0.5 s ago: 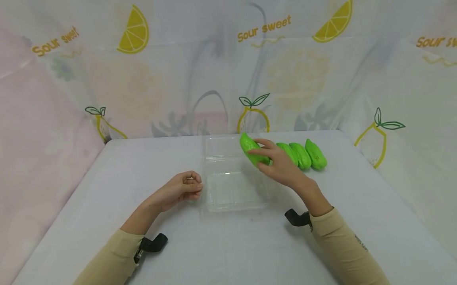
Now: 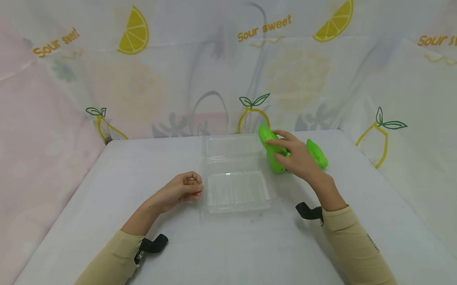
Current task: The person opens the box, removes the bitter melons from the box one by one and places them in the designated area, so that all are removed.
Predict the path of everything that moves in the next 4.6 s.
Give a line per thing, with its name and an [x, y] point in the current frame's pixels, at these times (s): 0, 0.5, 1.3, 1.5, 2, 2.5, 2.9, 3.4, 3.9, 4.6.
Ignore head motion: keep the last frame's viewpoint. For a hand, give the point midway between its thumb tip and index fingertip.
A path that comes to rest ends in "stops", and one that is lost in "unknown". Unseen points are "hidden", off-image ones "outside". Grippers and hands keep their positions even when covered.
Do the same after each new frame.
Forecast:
green bitter melon: [271, 142] [285, 139] [308, 136] [313, 137] [323, 139] [329, 144] [330, 149] stops
right hand: [267, 149] [282, 143] [306, 140] [311, 140] [321, 142] [325, 147] [329, 151] [328, 152] [326, 150] [325, 148]

